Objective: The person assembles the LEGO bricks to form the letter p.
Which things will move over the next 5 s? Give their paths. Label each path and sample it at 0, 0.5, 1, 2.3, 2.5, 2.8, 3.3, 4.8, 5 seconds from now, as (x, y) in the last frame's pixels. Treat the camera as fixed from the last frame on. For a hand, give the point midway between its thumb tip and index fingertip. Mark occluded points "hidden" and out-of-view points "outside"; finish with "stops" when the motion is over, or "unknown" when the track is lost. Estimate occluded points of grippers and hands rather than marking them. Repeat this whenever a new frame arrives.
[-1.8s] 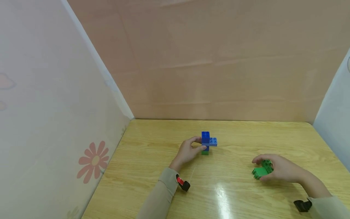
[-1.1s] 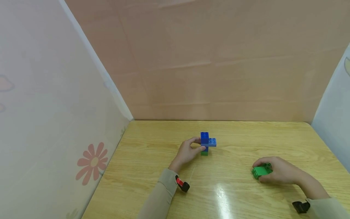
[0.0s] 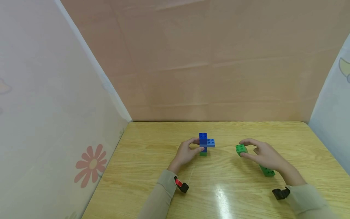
small square green brick: (241, 149) (229, 142) (223, 138) (215, 137) stops
right hand: (244, 150) (233, 142) (227, 139) (219, 137) (219, 138) (220, 139) (222, 139) (238, 142) (244, 145)

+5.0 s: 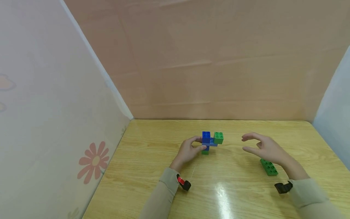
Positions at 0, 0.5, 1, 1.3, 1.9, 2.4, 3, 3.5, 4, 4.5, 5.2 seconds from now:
long flat green brick: (269, 167) (269, 167) (269, 167) (269, 167) (269, 166) (268, 163) (259, 152) (247, 140) (233, 132) (221, 130) (214, 131)
right hand: (246, 144) (262, 152) (269, 157) (270, 161) (271, 166) (271, 164) (262, 151) (250, 140) (236, 132) (224, 131) (217, 133)

